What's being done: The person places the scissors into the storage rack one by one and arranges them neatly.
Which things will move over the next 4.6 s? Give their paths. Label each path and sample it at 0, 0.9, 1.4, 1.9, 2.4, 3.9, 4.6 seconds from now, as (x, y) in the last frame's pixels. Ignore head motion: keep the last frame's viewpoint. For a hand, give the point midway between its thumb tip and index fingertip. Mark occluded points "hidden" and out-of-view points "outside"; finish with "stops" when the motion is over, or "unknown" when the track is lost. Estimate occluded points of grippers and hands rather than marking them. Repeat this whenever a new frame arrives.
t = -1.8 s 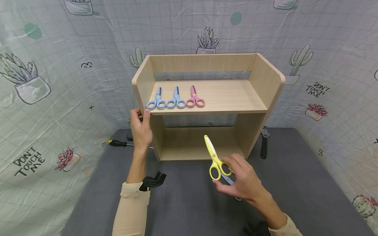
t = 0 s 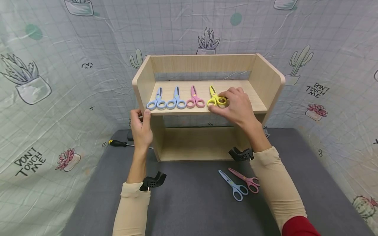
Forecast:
right hand: (214, 103) (213, 103) (220, 107) (227, 131) (230, 159) (235, 195) (236, 197)

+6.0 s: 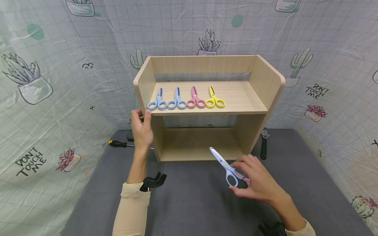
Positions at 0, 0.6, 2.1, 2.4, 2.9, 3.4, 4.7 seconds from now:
light blue scissors: (228, 168) (236, 133) (233, 99) stops
right hand: (229, 178) (237, 144) (232, 105) (230, 104) (232, 102) (239, 121) (245, 181)

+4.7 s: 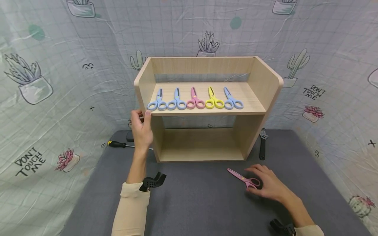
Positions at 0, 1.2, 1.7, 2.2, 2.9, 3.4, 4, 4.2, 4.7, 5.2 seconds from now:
pink scissors: (245, 180) (246, 181) (244, 181) (243, 175) (253, 141) (258, 135) (257, 111) (254, 109) (251, 104) (250, 103)
right hand: (245, 181) (247, 191) (246, 191) (245, 186) (255, 153) (261, 146) (258, 119) (255, 115) (252, 111) (251, 110)

